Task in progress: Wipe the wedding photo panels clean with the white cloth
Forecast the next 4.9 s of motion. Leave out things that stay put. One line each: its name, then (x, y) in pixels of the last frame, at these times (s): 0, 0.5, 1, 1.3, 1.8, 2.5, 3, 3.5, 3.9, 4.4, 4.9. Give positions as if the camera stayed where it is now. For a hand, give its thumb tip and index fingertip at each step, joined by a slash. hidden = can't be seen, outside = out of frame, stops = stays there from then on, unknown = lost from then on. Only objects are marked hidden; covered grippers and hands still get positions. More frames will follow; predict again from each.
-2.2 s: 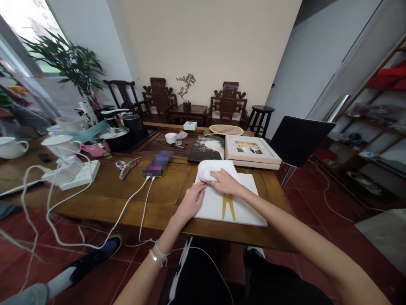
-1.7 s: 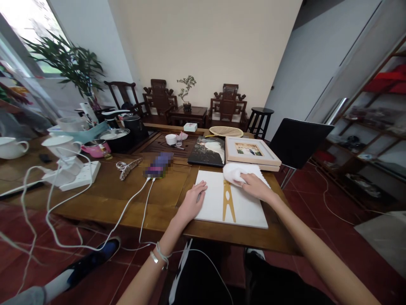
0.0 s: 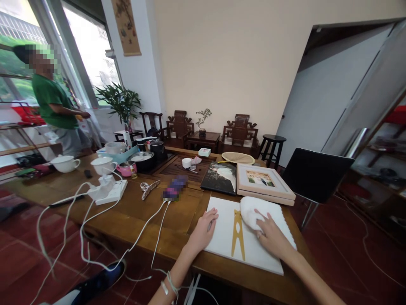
white cloth: (263, 218) (269, 241) (269, 233) (273, 250) (264, 222) (268, 223) (273, 257) (262, 213) (272, 255) (261, 216) (249, 243)
right hand: (260, 230)/(253, 229) (274, 269)/(268, 271) (268, 252)/(264, 254) (277, 276)/(273, 282) (263, 240)/(258, 241) (266, 238)/(259, 234) (278, 290)/(271, 293) (259, 224)/(253, 222) (276, 285)/(269, 288) (251, 221)/(244, 218) (252, 271)/(243, 270)

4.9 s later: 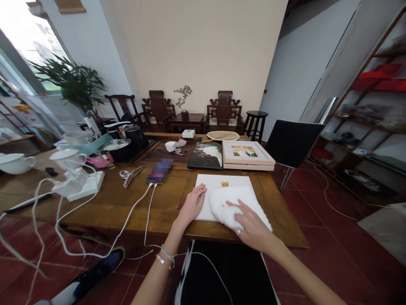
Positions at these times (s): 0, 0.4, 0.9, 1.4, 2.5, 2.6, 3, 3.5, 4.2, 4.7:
white cloth: (236, 207) (230, 185) (234, 194) (218, 193) (242, 179) (247, 181) (258, 217) (247, 182) (248, 184) (257, 214)
left hand: (205, 195)/(210, 191) (205, 195)/(210, 190) (205, 194)/(210, 191) (199, 189)/(201, 177) (205, 194)/(209, 189) stops
right hand: (239, 228)/(231, 229) (226, 199)/(219, 195) (234, 211)/(225, 208) (215, 217)/(208, 215) (236, 180)/(233, 182) (245, 188)/(240, 189) (264, 241)/(259, 246) (245, 193)/(238, 192) (247, 194)/(240, 193) (263, 237)/(259, 243)

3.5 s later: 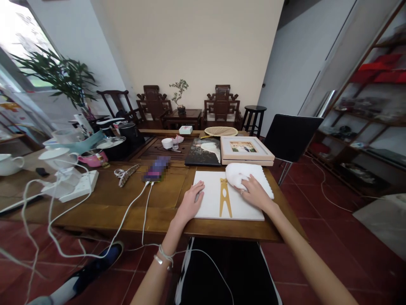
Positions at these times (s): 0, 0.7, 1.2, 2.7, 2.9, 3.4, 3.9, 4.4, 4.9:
white cloth: (246, 178) (247, 180) (257, 211) (231, 191) (234, 213) (229, 178) (225, 204) (213, 175) (246, 175)
right hand: (244, 189)/(237, 188) (247, 190)/(239, 189) (263, 233)/(259, 239) (229, 212)/(221, 209) (237, 244)/(227, 246) (224, 191)/(218, 188) (228, 227)/(221, 228) (203, 180)/(205, 184) (242, 180)/(239, 182)

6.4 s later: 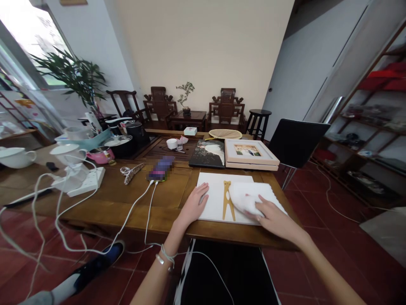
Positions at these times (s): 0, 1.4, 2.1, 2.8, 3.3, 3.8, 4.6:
white cloth: (254, 199) (235, 201) (225, 183) (225, 179) (247, 179) (260, 212) (260, 211)
left hand: (208, 196)/(212, 187) (208, 196)/(213, 187) (204, 190)/(207, 178) (208, 195)/(212, 188) stops
right hand: (256, 214)/(252, 218) (232, 224)/(222, 220) (220, 202)/(213, 198) (215, 183)/(218, 188) (240, 181)/(238, 183) (264, 232)/(258, 236) (264, 232)/(257, 237)

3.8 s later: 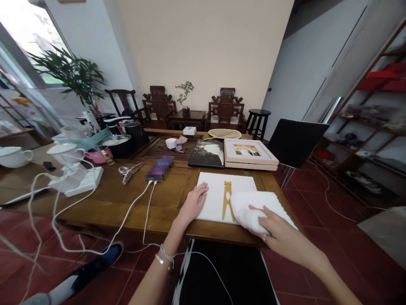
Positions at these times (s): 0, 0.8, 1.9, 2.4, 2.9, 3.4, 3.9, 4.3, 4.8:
white cloth: (259, 212) (259, 211) (242, 194) (236, 196) (236, 189) (238, 206) (233, 182) (224, 209) (223, 177)
left hand: (207, 194)/(211, 189) (207, 193)/(212, 189) (206, 194)/(212, 189) (207, 195)/(212, 189) (207, 194)/(212, 189) (207, 194)/(211, 189) (207, 193)/(212, 187) (203, 188)/(207, 179) (207, 193)/(212, 188)
right hand: (263, 232)/(257, 235) (262, 232)/(256, 237) (240, 211)/(230, 209) (230, 217)/(222, 212) (230, 202)/(223, 200) (236, 229)/(226, 228) (226, 193)/(220, 190) (226, 234)/(220, 237) (213, 183)/(214, 187)

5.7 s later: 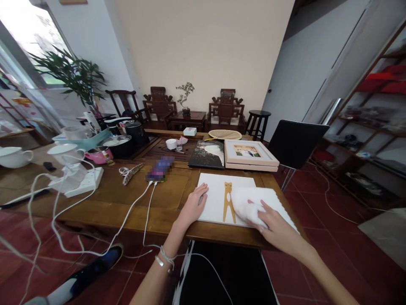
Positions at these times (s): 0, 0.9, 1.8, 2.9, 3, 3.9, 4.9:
white cloth: (258, 208) (255, 200) (250, 193) (236, 215) (235, 213) (226, 212) (249, 181)
left hand: (207, 195)/(212, 189) (208, 195)/(212, 189) (207, 195)/(212, 189) (207, 196)/(212, 189) (207, 196)/(212, 189) (204, 192)/(208, 181) unknown
right hand: (260, 224)/(251, 225) (256, 215)/(247, 215) (246, 206)/(238, 204) (234, 236)/(227, 238) (235, 234)/(227, 236) (229, 234)/(222, 237) (240, 181)/(239, 185)

